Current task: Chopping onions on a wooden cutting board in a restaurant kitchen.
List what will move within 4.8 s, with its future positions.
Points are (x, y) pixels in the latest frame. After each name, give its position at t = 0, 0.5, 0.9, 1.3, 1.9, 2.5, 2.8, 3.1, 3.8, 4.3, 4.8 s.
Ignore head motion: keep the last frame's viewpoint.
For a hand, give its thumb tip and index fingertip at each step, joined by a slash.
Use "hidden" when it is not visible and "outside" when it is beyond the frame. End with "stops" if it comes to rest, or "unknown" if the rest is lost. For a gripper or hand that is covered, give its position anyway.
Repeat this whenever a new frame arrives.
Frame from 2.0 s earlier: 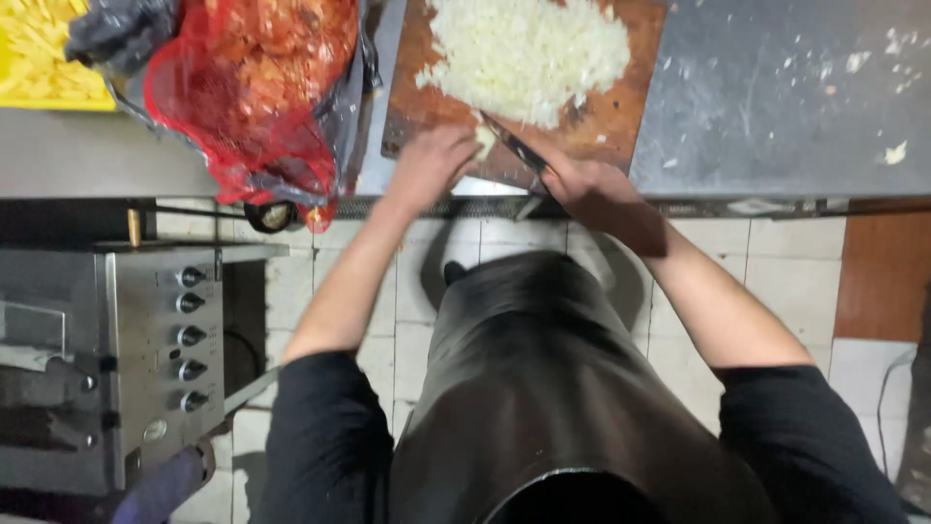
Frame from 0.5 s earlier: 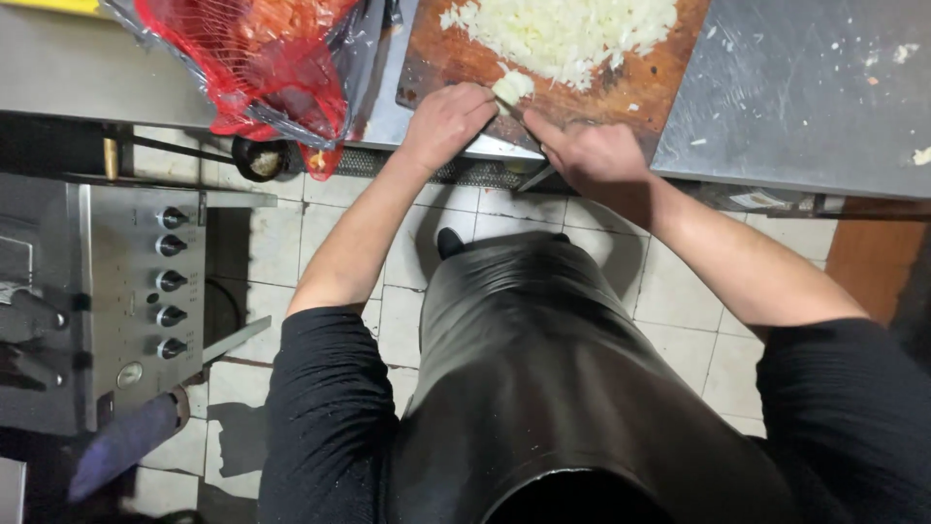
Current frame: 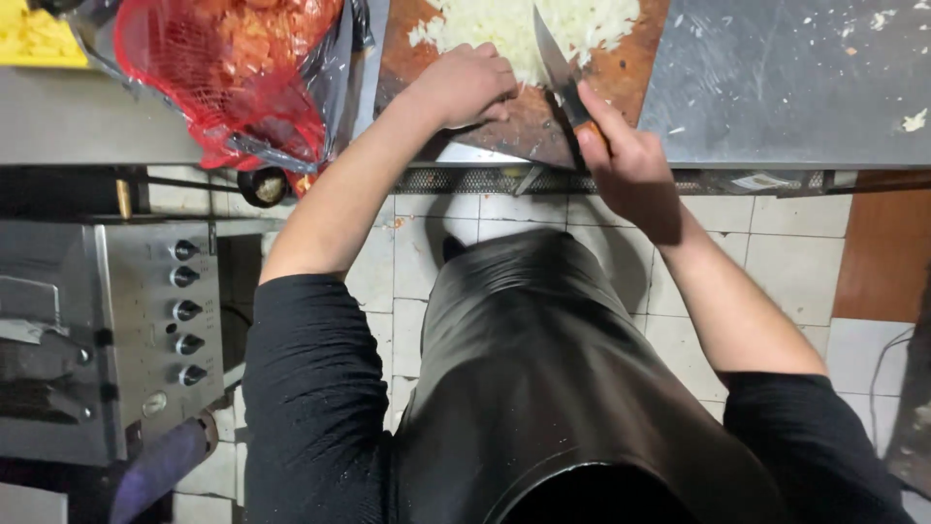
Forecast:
kitchen knife with orange-brown handle: (567, 90) (564, 124) (532, 129) (516, 127) (515, 134) (503, 132) (504, 138) (514, 132) (507, 142) (510, 125) (594, 169)
peeled onion half: (492, 105) (471, 108) (482, 119) (482, 119) (487, 116) (480, 115) (484, 126) (481, 116) (485, 125) hidden hidden
left hand: (497, 118)/(506, 95) (472, 132)/(485, 94) (492, 138)/(483, 91) (491, 138)/(481, 97) (494, 136)/(479, 106) (489, 132)/(477, 113) (488, 132)/(475, 118) (487, 130)/(475, 116) (481, 121)/(469, 115) (434, 96)/(427, 92) outside
right hand: (583, 137)/(584, 90) (579, 159)/(581, 116) (542, 155)/(538, 115) (528, 156)/(520, 117) (524, 154)/(513, 115) (519, 165)/(505, 127) (520, 163)/(504, 124) (527, 155)/(512, 115) (522, 160)/(506, 126) (523, 137)/(521, 120) (613, 186)/(616, 173)

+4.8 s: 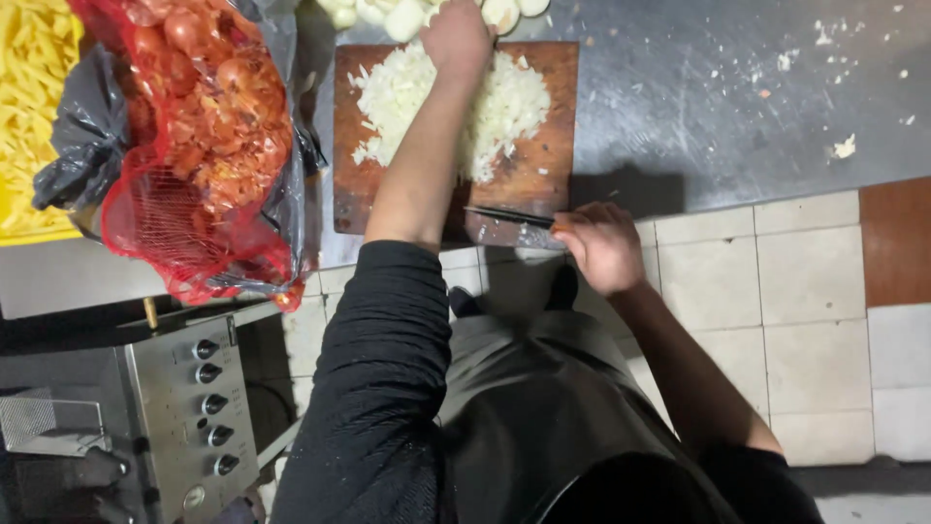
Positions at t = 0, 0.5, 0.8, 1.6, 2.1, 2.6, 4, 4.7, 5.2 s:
kitchen knife with orange-brown handle: (535, 220) (502, 176) (449, 189) (421, 176) (419, 181) (412, 176) (428, 182) stops
peeled onion half: hidden (437, 185) (386, 191) (381, 173) (383, 174) (380, 165) (395, 185) stops
left hand: (492, 23)/(467, 12) (438, 200)/(434, 163) (378, 205)/(384, 189) (378, 198)/(384, 184) (370, 194)/(375, 183) (371, 194)/(376, 183) (409, 191)/(388, 173) (403, 190)/(381, 177) (402, 193)/(380, 179)
right hand: (557, 232)/(556, 219) (487, 196)/(491, 186) (459, 210)/(453, 181) (424, 200)/(411, 175) (428, 201)/(410, 175) (420, 200)/(399, 175) (432, 209)/(417, 177) (444, 213)/(424, 181) (439, 204)/(420, 179)

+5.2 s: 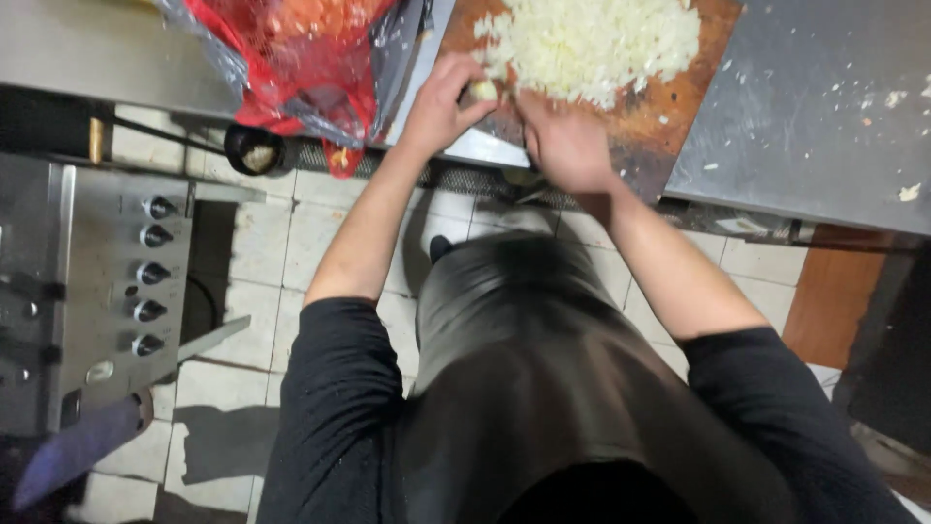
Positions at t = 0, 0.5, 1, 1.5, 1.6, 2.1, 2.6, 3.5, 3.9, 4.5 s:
kitchen knife with orange-brown handle: (519, 108) (512, 99) (493, 93) (492, 108) (505, 122) (481, 182) (502, 192) (534, 206) (534, 206) (540, 276)
left hand: (490, 104)/(477, 79) (484, 101)/(468, 78) (480, 94)/(470, 77) (473, 97)/(467, 82) (472, 91)/(466, 76) (446, 49)/(445, 27) (376, 279)/(369, 275) (385, 301)/(382, 290) (407, 222)/(417, 212) (471, 311)/(469, 305)
right hand: (528, 129)/(520, 94) (528, 133)/(519, 92) (507, 131)/(499, 88) (516, 132)/(499, 95) (529, 150)/(512, 107) (498, 178)/(508, 151) (597, 340)/(605, 325) (490, 464)/(490, 468) outside (470, 422)/(483, 418)

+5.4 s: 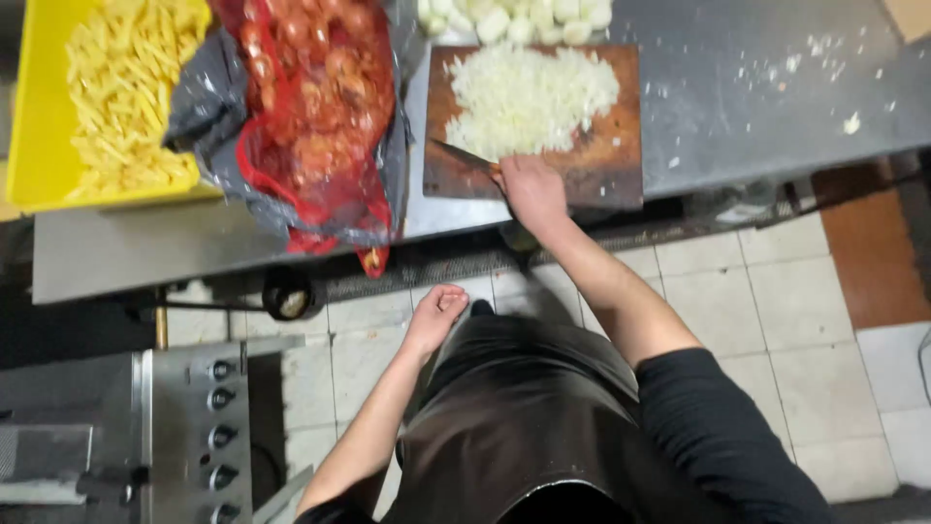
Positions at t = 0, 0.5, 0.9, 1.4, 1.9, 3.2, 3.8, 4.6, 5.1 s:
kitchen knife with orange-brown handle: (484, 164) (553, 161) (612, 155) (688, 156) (612, 140) (579, 159) (577, 172) (622, 124) (588, 143)
peeled onion half: (576, 32) (576, 32) (576, 32) (588, 27) (567, 161) (566, 155) (566, 157) (569, 149) (563, 148)
left hand: (465, 298)/(463, 293) (477, 142)/(463, 134) (527, 91)/(516, 75) (596, 49)/(587, 13) (559, 181)/(561, 161) (548, 178)/(556, 167) (548, 180)/(555, 170) (569, 164)/(572, 149) (570, 168)/(551, 138)
right hand: (498, 179)/(511, 174) (573, 165)/(581, 155) (629, 169)/(635, 159) (687, 187)/(689, 184) (622, 179)/(613, 158) (597, 183)/(583, 157) (597, 194)/(582, 167) (634, 145)/(631, 111) (603, 175)/(594, 144)

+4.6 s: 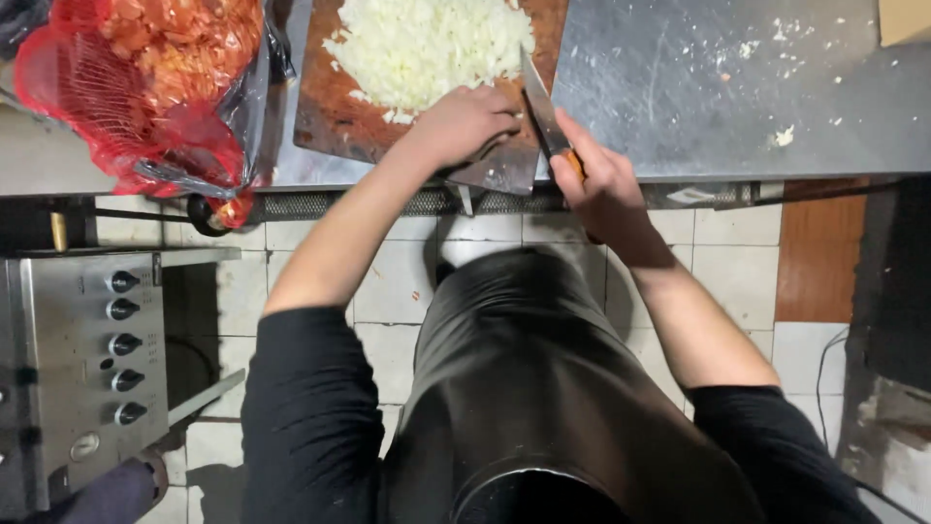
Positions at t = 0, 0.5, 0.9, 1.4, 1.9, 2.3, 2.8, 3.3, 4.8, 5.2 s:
kitchen knife with orange-brown handle: (551, 128) (515, 138) (507, 153) (505, 157) (507, 152) (510, 158) (501, 138) (495, 144) (549, 169) (634, 153)
peeled onion half: (498, 134) (490, 133) (481, 137) (475, 145) (477, 140) (476, 144) (477, 139) (478, 141) hidden hidden
left hand: (496, 153)/(504, 133) (496, 160)/(477, 117) (491, 153)/(480, 124) (488, 155)/(476, 127) (486, 155)/(475, 129) (485, 155)/(475, 133) (485, 154)/(475, 133) (481, 147)/(471, 130) outside (565, 43)/outside
right hand: (557, 163)/(561, 119) (529, 179)/(525, 138) (521, 190)/(514, 155) (521, 187)/(511, 150) (523, 187)/(511, 146) (521, 182)/(510, 147) (513, 171)/(503, 134) (508, 168)/(496, 128) (591, 175)/(585, 152) (631, 171)/(635, 150)

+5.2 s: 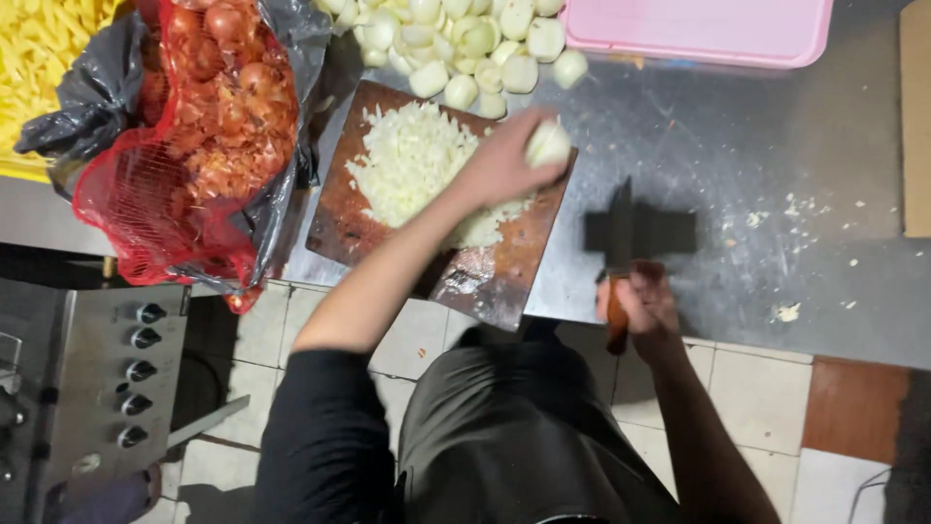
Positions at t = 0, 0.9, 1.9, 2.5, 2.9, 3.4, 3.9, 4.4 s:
kitchen knife with orange-brown handle: (618, 266) (524, 268) (513, 266) (509, 263) (499, 262) (528, 265) (521, 263) (520, 258)
peeled onion half: (547, 144) (499, 249) (503, 244) (504, 237) (498, 229) (502, 242) stops
left hand: (556, 172)/(545, 120) (481, 263)/(498, 244) (484, 261)/(495, 245) (488, 258)/(488, 245) (478, 249)/(483, 244) (505, 268)/(495, 223) (501, 258)/(496, 229) (500, 258)/(496, 230)
right hand: (615, 283)/(619, 264) (531, 291)/(528, 261) (526, 298)/(521, 263) (518, 296)/(509, 262) (518, 293)/(507, 257) (535, 286)/(540, 250) (527, 288)/(527, 255) (528, 288)/(528, 254)

